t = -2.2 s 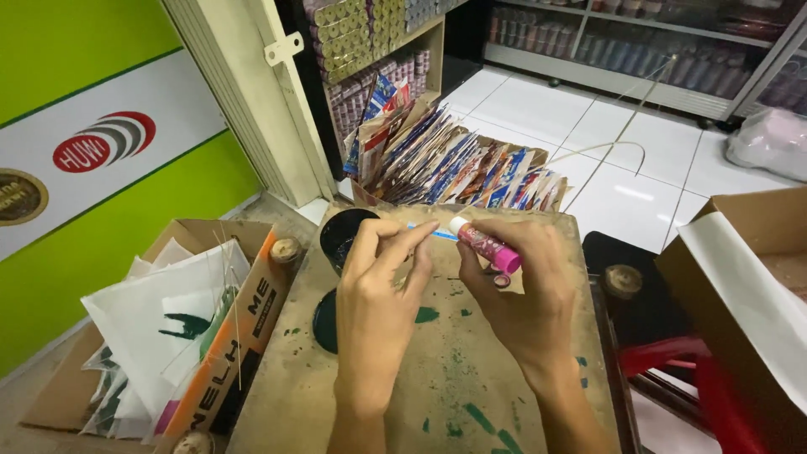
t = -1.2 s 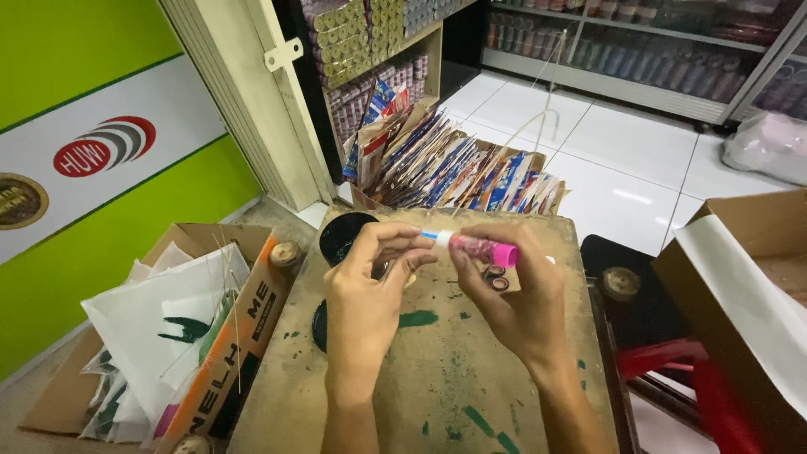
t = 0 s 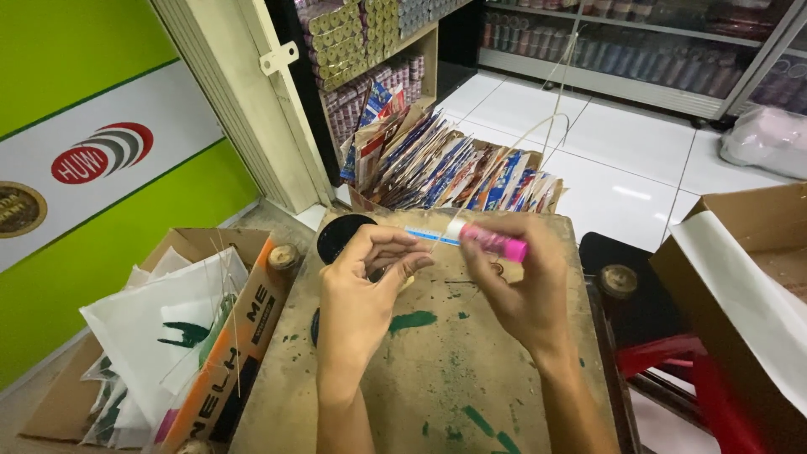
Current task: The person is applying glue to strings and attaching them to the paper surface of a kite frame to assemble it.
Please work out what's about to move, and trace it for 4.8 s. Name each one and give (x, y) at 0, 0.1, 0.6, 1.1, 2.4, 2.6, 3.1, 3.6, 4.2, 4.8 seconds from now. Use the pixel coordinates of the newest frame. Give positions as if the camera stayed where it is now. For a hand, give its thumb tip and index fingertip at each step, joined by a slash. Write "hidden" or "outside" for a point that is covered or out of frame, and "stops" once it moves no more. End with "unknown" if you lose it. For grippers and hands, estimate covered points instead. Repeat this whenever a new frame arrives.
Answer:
pink glue stick: (487, 240) (474, 252) (484, 238) (473, 246) (545, 233) (647, 238) (629, 327) (597, 296) (599, 308) (597, 305)
bamboo and string kite frame: (555, 111) (554, 111) (545, 110) (540, 109) hidden hidden hidden (529, 366) (474, 353) (483, 381)
left hand: (421, 259)/(416, 244) (424, 258)/(414, 240) (426, 256)/(416, 241) (421, 254)/(412, 237) (402, 231)/(403, 225) (418, 240)/(413, 238) outside/(410, 424) (371, 334)/(362, 337) (332, 338)/(323, 338) (351, 347)/(342, 342)
right hand: (466, 242)/(473, 230) (453, 262)/(462, 243) (461, 246)/(470, 225) (453, 257)/(459, 233) (529, 240)/(565, 221) (635, 250)/(655, 228) (629, 327)/(631, 320) (591, 289)/(598, 290) (611, 321)/(607, 300) (624, 313)/(622, 301)

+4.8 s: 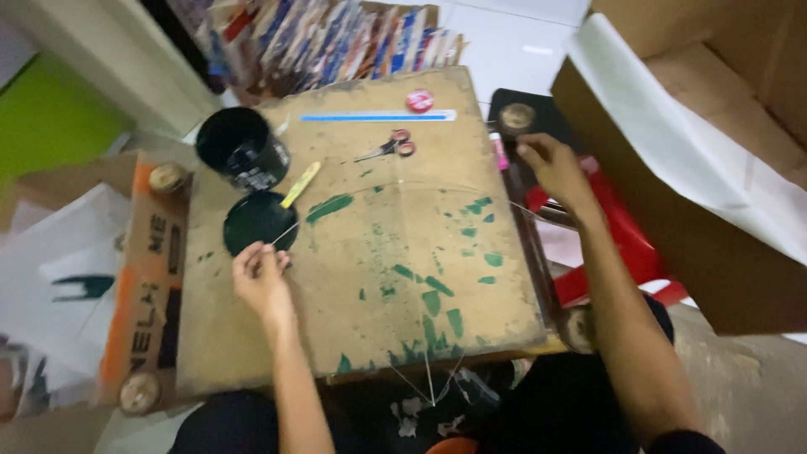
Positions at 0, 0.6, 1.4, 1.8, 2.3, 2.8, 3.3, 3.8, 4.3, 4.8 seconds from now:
bamboo and string kite frame: (409, 246) (407, 238) (412, 232) (412, 232) (412, 232) (412, 232) (412, 232) (408, 242) (409, 243) (387, 252)
round black paint lid: (261, 224) (261, 224) (259, 224) (245, 227) (202, 237) (196, 130) (232, 132) stops
yellow-handled paintbrush: (298, 189) (298, 189) (284, 191) (278, 193) (246, 201) (233, 92) (268, 104) stops
left hand: (268, 248)/(258, 247) (295, 221)/(278, 210) (270, 267)/(215, 197) (254, 274)/(199, 201) (217, 278)/(157, 212) (214, 169)/(123, 117) (246, 164)/(176, 115) (283, 194)/(276, 184) (364, 198)/(362, 189) (351, 192)/(351, 189)
right hand: (519, 147)/(517, 138) (409, 140)/(404, 136) (299, 184)/(300, 166) (289, 178)/(296, 166) (261, 188)/(267, 172) (251, 78)/(262, 58) (282, 94)/(295, 82) (398, 134)/(394, 130) (420, 190)/(422, 182) (400, 149)/(396, 142)

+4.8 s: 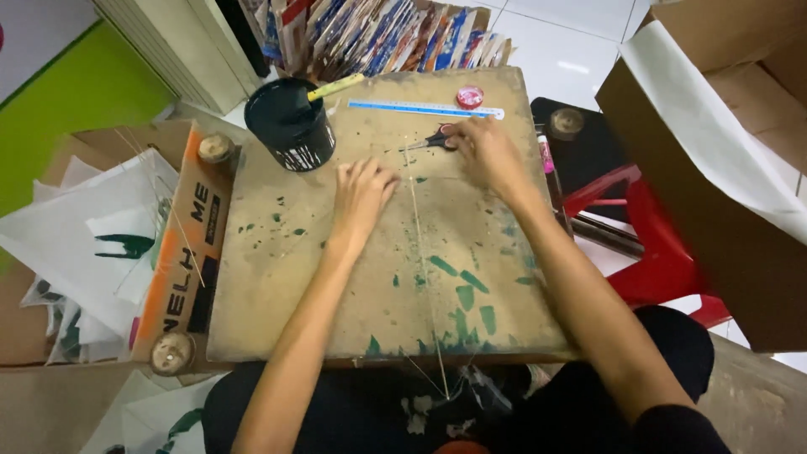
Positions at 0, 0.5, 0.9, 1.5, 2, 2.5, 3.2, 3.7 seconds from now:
bamboo and string kite frame: (421, 246) (415, 245) (412, 246) (418, 225) (402, 213) (271, 219) (129, 256) (117, 252)
red and black scissors: (436, 140) (439, 135) (412, 104) (402, 106) stops
left hand: (397, 181)/(396, 178) (389, 186)/(388, 182) (387, 187)/(385, 182) (398, 166)/(396, 162) (338, 142)/(336, 139) (193, 183)/(196, 181) (60, 260)/(54, 254) (158, 268)/(155, 263)
right hand: (451, 144)/(446, 137) (447, 148)/(449, 130) (410, 119)/(424, 104) (450, 168)/(451, 164) (398, 133)/(401, 117) (265, 146)/(255, 133) (167, 281)/(172, 270) (169, 266)/(170, 269)

